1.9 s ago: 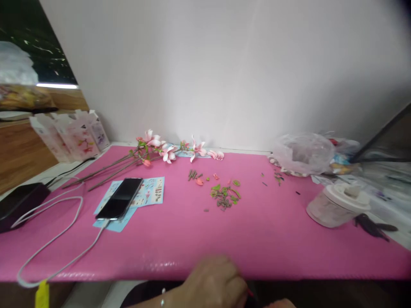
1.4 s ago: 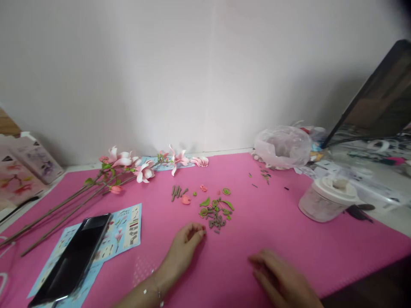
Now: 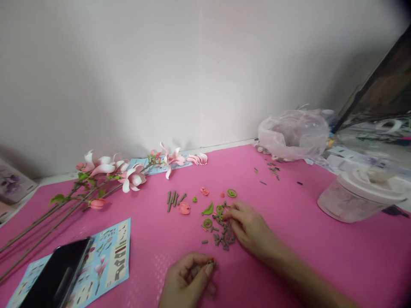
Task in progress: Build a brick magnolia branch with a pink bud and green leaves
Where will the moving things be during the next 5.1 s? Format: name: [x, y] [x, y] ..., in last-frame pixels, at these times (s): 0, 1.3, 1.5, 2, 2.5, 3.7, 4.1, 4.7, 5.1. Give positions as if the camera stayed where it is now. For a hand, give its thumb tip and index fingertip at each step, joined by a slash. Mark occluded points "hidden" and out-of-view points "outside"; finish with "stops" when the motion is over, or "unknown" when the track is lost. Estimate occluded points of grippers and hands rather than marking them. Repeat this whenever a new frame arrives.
grey-brown stem connector: hidden hidden hidden hidden [219, 240] [217, 255] [215, 260] stops
left hand: [216, 261]/[215, 266] [216, 263]/[212, 253] [216, 264]/[213, 257] [220, 268]/[216, 260] [220, 269]/[217, 261] [217, 273]/[216, 267] [216, 274]/[217, 268] [216, 279]/[219, 270] [217, 275]/[214, 264]
right hand: [233, 219]/[224, 223] [239, 239]/[234, 244] [238, 233]/[236, 238] [224, 240]/[220, 240] [218, 242]/[224, 243] [219, 255]/[216, 252] [216, 259]/[215, 260] [218, 262]/[216, 268] [217, 259]/[215, 262]

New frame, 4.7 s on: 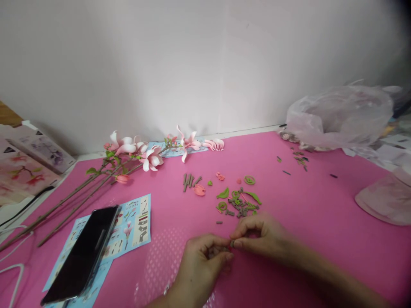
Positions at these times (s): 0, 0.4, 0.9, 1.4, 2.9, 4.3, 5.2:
grey-brown stem connector: [232, 244] [230, 242] [230, 243] [230, 243] [231, 242] [222, 232] [220, 233]
left hand: [231, 257]/[235, 249] [232, 253]/[230, 243] [233, 247]/[229, 248] [232, 247]/[233, 256] [231, 243]/[233, 248] [228, 238]/[221, 231] [227, 237]/[219, 234]
right hand: [234, 242]/[232, 247] [234, 240]/[231, 242] [236, 238]/[236, 241] [236, 239]/[240, 246] [235, 237]/[237, 247] [258, 205]/[251, 208] [238, 213]/[231, 204]

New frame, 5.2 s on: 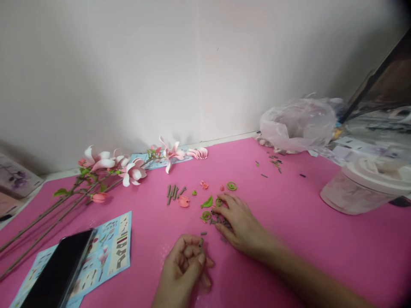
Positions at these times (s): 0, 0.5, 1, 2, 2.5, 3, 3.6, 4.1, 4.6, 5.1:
grey-brown stem connector: [201, 245] [200, 246] [200, 244] [196, 244] [204, 247] [208, 250] [208, 254] [207, 254] [209, 259] [208, 253]
thin short grey rod: [223, 240] [223, 240] [223, 240] [223, 240] [217, 239] [212, 246] [212, 251] [212, 250] [213, 255] [211, 249]
left hand: [207, 249]/[201, 246] [206, 249]/[200, 248] [203, 246]/[199, 247] [200, 243]/[196, 248] [206, 249]/[203, 253] [212, 253]/[208, 258] [215, 255]/[210, 263] [213, 254]/[209, 263] [214, 260]/[210, 269] [215, 254]/[208, 263]
right hand: [219, 221]/[213, 213] [220, 220]/[222, 221] [225, 209]/[223, 212] [226, 227]/[223, 232] [221, 233]/[223, 241] [216, 240]/[219, 247] [216, 240]/[217, 251] [215, 246]/[215, 251] [215, 248]/[218, 257] [216, 243]/[217, 251]

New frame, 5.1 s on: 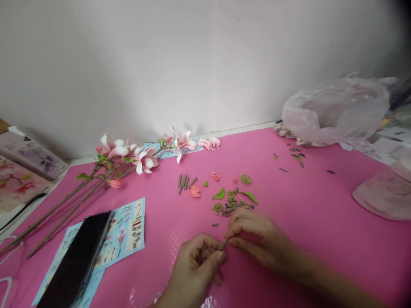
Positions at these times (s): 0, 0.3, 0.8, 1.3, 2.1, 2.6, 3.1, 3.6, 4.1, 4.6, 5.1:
grey-brown stem connector: [222, 246] [222, 249] [196, 230] [188, 228] [189, 229] [193, 231] [194, 232] [205, 239] [214, 243] [218, 244] [217, 248]
thin short grey rod: [225, 242] [225, 246] [197, 223] [189, 221] [190, 221] [194, 223] [195, 225] [209, 233] [218, 239] [223, 240] [224, 244]
left hand: [230, 248]/[222, 255] [227, 251]/[222, 261] [202, 228]/[201, 240] [192, 224]/[196, 238] [192, 226]/[194, 240] [197, 229]/[199, 243] [197, 229]/[200, 244] [211, 238]/[208, 247] [219, 245]/[218, 236] [225, 253]/[222, 238] [226, 255]/[225, 244]
right hand: [231, 237]/[232, 245] [229, 241]/[230, 249] [227, 288]/[228, 295] [278, 272]/[282, 284] [262, 250]/[263, 258] unknown

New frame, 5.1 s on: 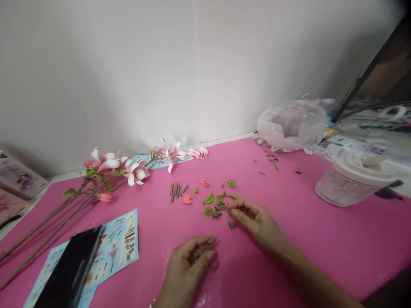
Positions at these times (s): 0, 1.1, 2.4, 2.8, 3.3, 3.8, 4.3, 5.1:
grey-brown stem connector: [208, 245] [210, 245] [210, 249] [209, 250] [211, 253] [211, 249] [201, 241] [202, 241]
grey-brown angled stem connector: [229, 210] [217, 240] [218, 241] [217, 244] [219, 246] [220, 243] [205, 232] [207, 232]
left hand: [215, 249]/[215, 241] [216, 246]/[214, 251] [214, 254]/[219, 267] [211, 253]/[211, 271] [214, 257]/[215, 272] [212, 250]/[219, 243] [203, 240]/[207, 242] [204, 241]/[208, 243]
right hand: [231, 210]/[229, 211] [221, 237]/[218, 238] [223, 231]/[227, 238] [222, 235]/[226, 243] [223, 242]/[225, 248] [232, 229]/[225, 229] [247, 215]/[241, 217] [240, 214]/[236, 216]

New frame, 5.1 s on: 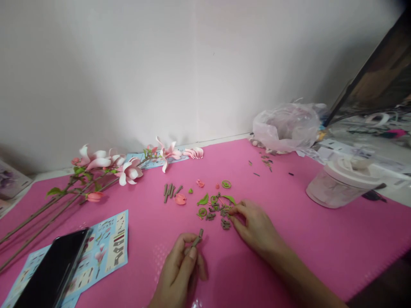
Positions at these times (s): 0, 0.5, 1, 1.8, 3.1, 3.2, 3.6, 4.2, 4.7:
grey-brown angled stem connector: [200, 234] [202, 235] [200, 232] [199, 232] [200, 235] [201, 234] [199, 232] [201, 233] [205, 243]
small grey stem piece: hidden hidden hidden hidden hidden hidden hidden [220, 206] [210, 235]
left hand: [197, 243]/[201, 245] [198, 245]/[202, 245] [197, 242]/[200, 243] [195, 244]/[198, 242] [198, 247]/[200, 244] [198, 246]/[200, 243] [196, 244]/[199, 242] [196, 244]/[200, 245] [201, 248]/[197, 256]
right hand: [235, 215]/[230, 217] [233, 211]/[232, 217] [239, 208]/[230, 207] [242, 232]/[230, 232] outside/[391, 265] [372, 277]/[360, 254] [241, 217]/[237, 221] [226, 204]/[224, 211] [214, 233]/[210, 236]

